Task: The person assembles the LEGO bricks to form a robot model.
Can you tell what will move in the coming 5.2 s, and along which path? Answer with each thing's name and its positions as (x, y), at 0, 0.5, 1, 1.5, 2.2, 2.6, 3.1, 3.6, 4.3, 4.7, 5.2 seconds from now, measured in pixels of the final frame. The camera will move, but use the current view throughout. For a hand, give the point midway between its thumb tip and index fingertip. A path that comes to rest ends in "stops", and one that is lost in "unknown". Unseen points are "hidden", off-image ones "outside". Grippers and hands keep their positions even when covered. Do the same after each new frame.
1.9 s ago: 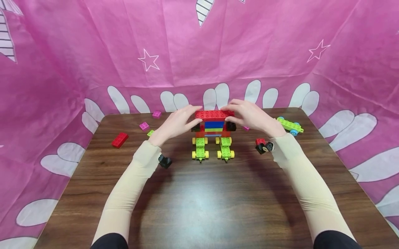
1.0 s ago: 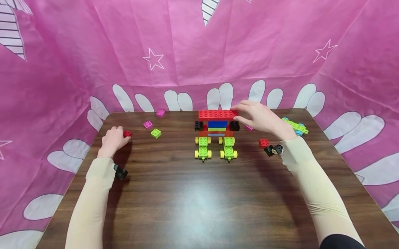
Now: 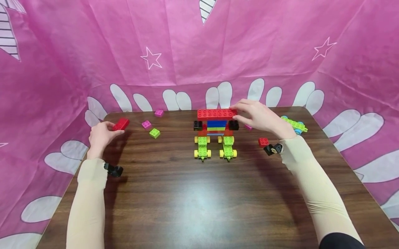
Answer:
red 2x4 brick: (121, 125) (146, 115) (172, 106) (197, 102) (216, 108) stops
left hand: (120, 129) (143, 117) (169, 110) (196, 104) (215, 109) (216, 109) stops

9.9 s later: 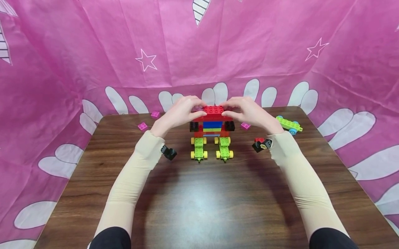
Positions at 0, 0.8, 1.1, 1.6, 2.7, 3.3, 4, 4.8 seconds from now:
left hand: (211, 111) (211, 111) (211, 111) (211, 111) (211, 110) (211, 110) (210, 110) (166, 115)

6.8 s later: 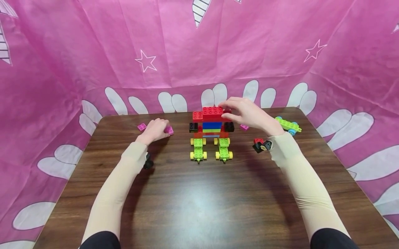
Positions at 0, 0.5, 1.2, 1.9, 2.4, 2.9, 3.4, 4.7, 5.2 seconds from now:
pink 2x2 brick: (169, 130) (173, 118) (181, 106) (190, 109) (190, 110) (191, 112) stops
left hand: (171, 131) (175, 118) (184, 107) (194, 110) (194, 112) (196, 113) stops

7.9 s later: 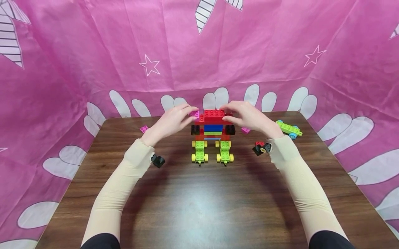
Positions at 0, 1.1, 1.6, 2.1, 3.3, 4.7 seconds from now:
pink 2x2 brick: (145, 129) (145, 129) (145, 130) (144, 131) (168, 110) (189, 110)
left hand: (201, 114) (156, 122) (146, 130) (144, 132) (170, 110) (191, 111)
right hand: (226, 116) (226, 116) (226, 116) (226, 116) (210, 113) (201, 116)

